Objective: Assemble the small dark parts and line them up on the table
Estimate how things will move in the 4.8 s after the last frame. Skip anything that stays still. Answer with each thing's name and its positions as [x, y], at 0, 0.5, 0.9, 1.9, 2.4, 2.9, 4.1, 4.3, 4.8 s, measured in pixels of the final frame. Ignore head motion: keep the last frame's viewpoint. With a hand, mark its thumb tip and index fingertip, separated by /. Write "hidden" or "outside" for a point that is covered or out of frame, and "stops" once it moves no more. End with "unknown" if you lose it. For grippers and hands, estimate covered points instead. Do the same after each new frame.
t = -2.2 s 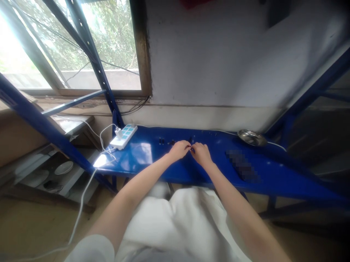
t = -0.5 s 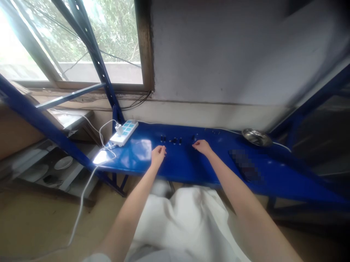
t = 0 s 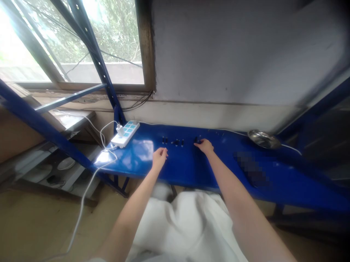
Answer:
small dark part: [196, 139] [196, 139] [193, 145] [188, 144] [190, 144] [188, 143] [193, 143] [189, 143] [189, 144]
left hand: [166, 149]/[168, 152] [166, 149]/[167, 152] [175, 149]/[177, 145] [186, 144]/[187, 142] [188, 145]/[188, 145] [184, 143]/[184, 141] [169, 148]/[172, 151] stops
right hand: [194, 143]/[200, 141] [194, 141]/[194, 140] [192, 146]/[192, 146] [191, 145]/[189, 148] [195, 144]/[191, 145] [195, 144]/[191, 144] [190, 145]/[190, 144] [188, 145]/[189, 145] [188, 148]/[191, 144]

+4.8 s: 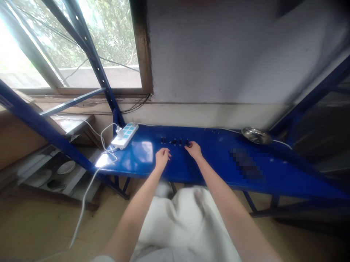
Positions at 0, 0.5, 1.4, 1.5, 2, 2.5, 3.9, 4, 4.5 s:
small dark part: [187, 143] [187, 142] [187, 142] [187, 142] [187, 142] [188, 143] [188, 141] [188, 141] [176, 142]
left hand: [167, 149]/[169, 152] [167, 150]/[169, 152] [167, 149]/[169, 152] [167, 150]/[169, 152] [167, 149]/[169, 152] [167, 148]/[168, 149] [174, 141]/[174, 142] [179, 143]/[177, 145] [177, 143]/[176, 145]
right hand: [186, 147]/[189, 143] [194, 150]/[193, 149] [194, 151]/[192, 149] [192, 151]/[191, 148] [186, 146]/[188, 145] [186, 145]/[187, 145] [196, 140]/[193, 141] [195, 140]/[192, 141] [177, 146]/[177, 149]

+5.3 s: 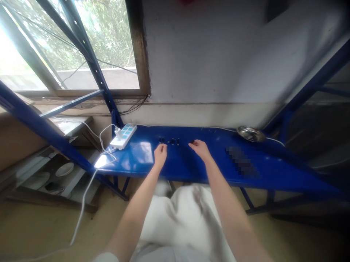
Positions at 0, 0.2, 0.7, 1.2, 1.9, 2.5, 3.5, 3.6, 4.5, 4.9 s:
small dark part: [191, 144] [195, 140] [194, 138] stops
left hand: [166, 146]/[168, 147] [165, 148]/[167, 149] [164, 148]/[165, 149] [164, 148]/[166, 150] [164, 148]/[166, 150] [164, 148]/[166, 150] [164, 148]/[166, 150] [163, 148]/[166, 150] [178, 143]/[178, 137] [177, 136]/[180, 136]
right hand: [189, 145]/[192, 147] [194, 141]/[195, 143] [193, 139]/[194, 140] [194, 141]/[194, 140] [199, 142]/[201, 138] [201, 138]/[201, 139] [196, 142]/[198, 139] [197, 142]/[198, 141] [179, 144]/[178, 145] [188, 137]/[186, 139]

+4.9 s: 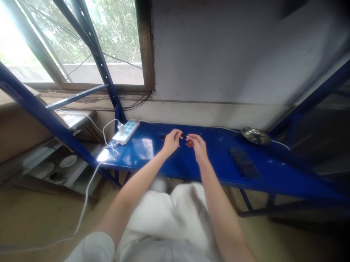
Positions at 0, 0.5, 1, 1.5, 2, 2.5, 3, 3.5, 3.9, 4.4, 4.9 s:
small dark part: [181, 137] [184, 141] [186, 141] [183, 143] [177, 139] [178, 139] [183, 139] [199, 139] [196, 138] stops
left hand: [180, 134]/[183, 134] [185, 141]/[185, 142] [183, 139]/[180, 148] [181, 141]/[178, 146] [174, 133]/[173, 141] [181, 139]/[177, 142] [181, 139]/[181, 140] [171, 147]/[173, 149] stops
right hand: [191, 135]/[189, 137] [194, 135]/[191, 147] [192, 136]/[189, 148] [186, 138]/[190, 149] [184, 142]/[186, 144] [180, 141]/[181, 144] [182, 141]/[183, 143] [197, 140]/[198, 142] [195, 140]/[196, 141] [196, 140]/[196, 141] [198, 141]/[200, 141]

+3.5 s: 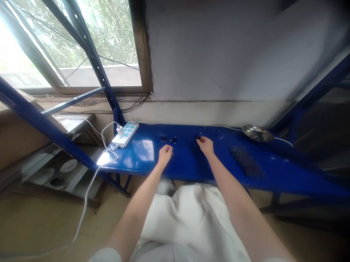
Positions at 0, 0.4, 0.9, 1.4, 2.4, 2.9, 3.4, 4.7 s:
small dark part: [175, 139] [175, 139] [175, 139] [175, 139] [175, 138] [184, 128] [185, 127] [181, 139]
left hand: [171, 148]/[173, 150] [170, 148]/[171, 150] [170, 149]/[171, 151] [171, 149]/[172, 151] [175, 140]/[176, 140] [186, 129]/[187, 129] [181, 123]/[181, 132] [183, 137]/[179, 141]
right hand: [198, 140]/[198, 142] [196, 140]/[196, 141] [196, 140]/[197, 140] [199, 141]/[200, 141] [196, 143]/[195, 143] [194, 127]/[191, 139] [191, 125]/[190, 136] [178, 143]/[180, 146]

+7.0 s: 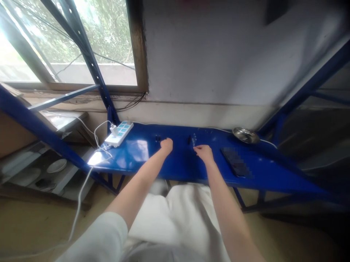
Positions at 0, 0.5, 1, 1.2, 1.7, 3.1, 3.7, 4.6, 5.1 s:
small dark part: [169, 140] [171, 136] [175, 135] [178, 133] [177, 135] [176, 136] [173, 139] [193, 145] [190, 144]
left hand: [173, 145]/[174, 142] [175, 140]/[174, 141] [180, 138]/[178, 134] [174, 135]/[176, 131] [172, 132]/[169, 141] [170, 139]/[167, 145] [171, 141]/[171, 142] [156, 145]/[157, 146] [149, 146]/[151, 147]
right hand: [195, 148]/[195, 149] [186, 142]/[184, 145] [184, 132]/[181, 142] [187, 130]/[186, 144] [184, 132]/[184, 144] [181, 139]/[180, 140] [172, 142]/[172, 143] [192, 147]/[195, 150] [189, 146]/[190, 147]

